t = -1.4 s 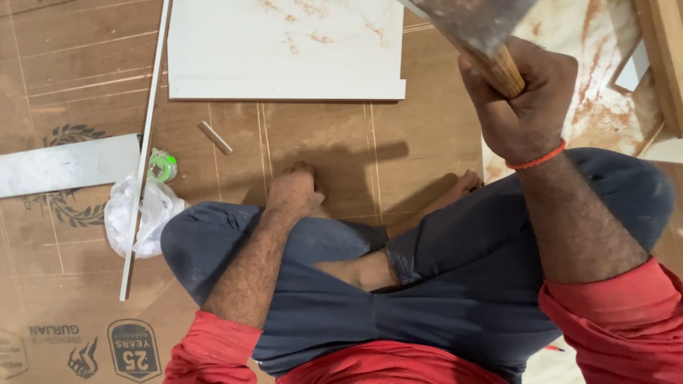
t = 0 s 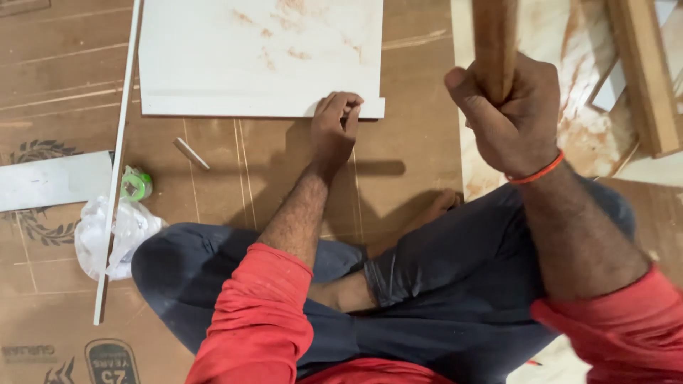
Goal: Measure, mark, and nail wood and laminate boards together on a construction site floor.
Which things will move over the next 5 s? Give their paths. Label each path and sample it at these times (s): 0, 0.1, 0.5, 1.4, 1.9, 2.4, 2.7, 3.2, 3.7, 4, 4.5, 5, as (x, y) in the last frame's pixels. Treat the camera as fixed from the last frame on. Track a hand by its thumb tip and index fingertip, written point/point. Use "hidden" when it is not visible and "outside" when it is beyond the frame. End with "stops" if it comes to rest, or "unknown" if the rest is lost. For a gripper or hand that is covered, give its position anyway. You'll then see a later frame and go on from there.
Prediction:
wooden-handled hammer: (494, 53) (465, 49) (437, 99) (429, 88) (449, 63) (447, 76) (458, 67) (460, 79) (462, 89) (463, 94) (467, 91) (461, 91)
small metal nail: hidden hidden hidden (341, 110) (355, 107) (355, 107) (355, 107) (355, 107) (355, 107) (355, 107) hidden hidden
left hand: (358, 105)/(359, 100) (357, 109)/(358, 104) (358, 105)/(353, 100) (357, 104)/(346, 88) (357, 123)/(350, 91) (361, 120)/(350, 90) (364, 116)/(347, 93) (363, 116)/(349, 89) (364, 117)/(351, 86) (358, 118)/(351, 81) (355, 116)/(348, 80) (360, 119)/(344, 80)
right hand: (453, 76)/(470, 95) (445, 88)/(471, 94) (425, 116)/(458, 117) (430, 111)/(449, 111) (445, 87)/(469, 91) (441, 96)/(473, 103) (466, 111)/(497, 102) (542, 99)/(546, 102) (520, 106)/(540, 114) (491, 120)/(509, 116) (493, 116)/(520, 105) (485, 111)/(513, 100)

